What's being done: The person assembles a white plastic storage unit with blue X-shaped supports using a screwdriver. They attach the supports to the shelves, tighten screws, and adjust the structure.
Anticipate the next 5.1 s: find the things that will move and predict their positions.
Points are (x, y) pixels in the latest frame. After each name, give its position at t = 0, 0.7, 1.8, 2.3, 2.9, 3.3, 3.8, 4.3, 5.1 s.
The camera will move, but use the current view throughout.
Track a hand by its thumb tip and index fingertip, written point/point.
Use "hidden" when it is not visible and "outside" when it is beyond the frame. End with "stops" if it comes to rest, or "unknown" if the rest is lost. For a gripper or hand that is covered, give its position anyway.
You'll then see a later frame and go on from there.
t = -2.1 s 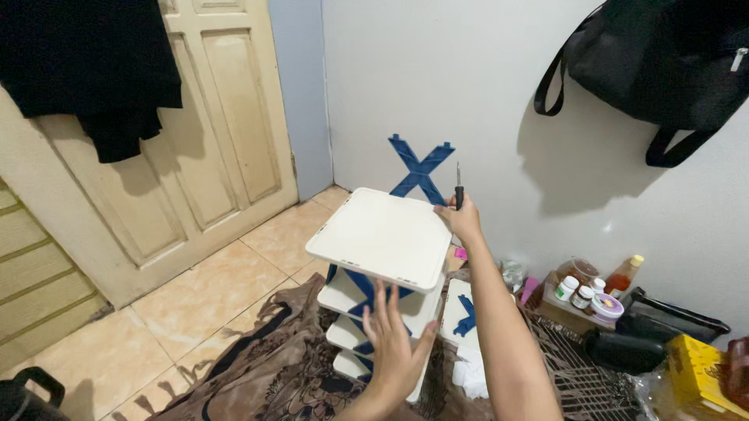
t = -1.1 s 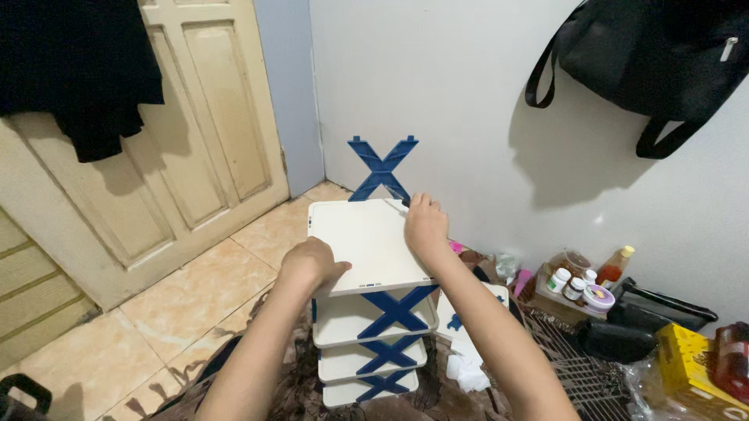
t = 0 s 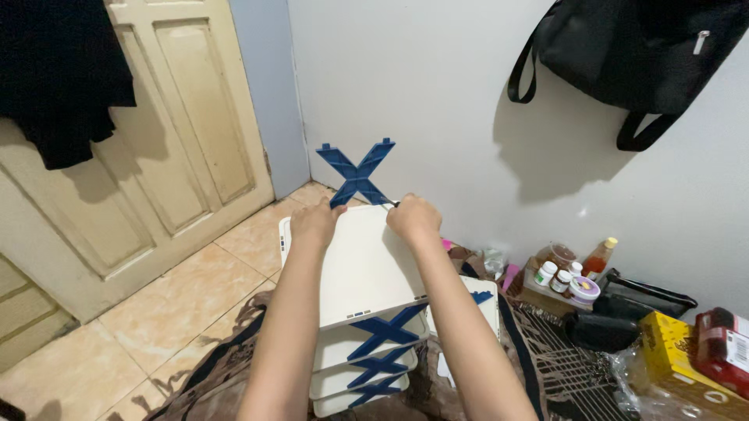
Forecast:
black-handled screwdriver: (393, 205) (389, 217) (380, 209) (384, 212) stops
left hand: (346, 207)/(327, 208) (340, 208)/(320, 211) (337, 193)/(334, 201) stops
right hand: (398, 209)/(408, 206) (392, 224)/(392, 213) (389, 230)/(387, 213) (384, 217)/(386, 214) (386, 217)/(388, 213) (383, 215)/(387, 213) (383, 217)/(387, 209) (382, 219)/(386, 213) (376, 223)/(381, 217)

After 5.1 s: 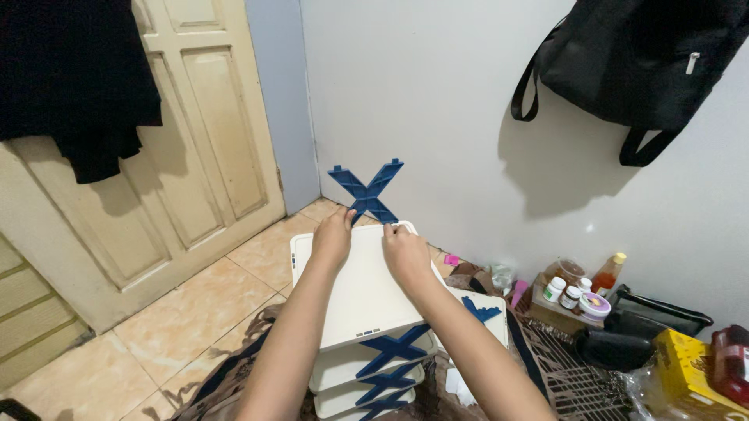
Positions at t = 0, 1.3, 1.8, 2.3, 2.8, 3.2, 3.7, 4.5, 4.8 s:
black-handled screwdriver: (393, 230) (385, 222) (406, 203) (395, 199) (390, 200) (398, 213) (416, 225) (409, 233) (404, 230)
left hand: (353, 209)/(349, 217) (371, 200)/(374, 212) (344, 202)/(330, 191) (352, 208)/(352, 206) (352, 206)/(352, 206) (351, 208)/(351, 211) (350, 218)/(347, 221) (366, 216)/(359, 213) (380, 203)/(371, 209)
right hand: (387, 238)/(392, 232) (387, 231)/(390, 216) (408, 221)/(414, 197) (401, 221)/(401, 195) (397, 223)/(395, 195) (402, 226)/(400, 207) (418, 229)/(421, 225) (407, 238)/(416, 236) (404, 239)/(408, 229)

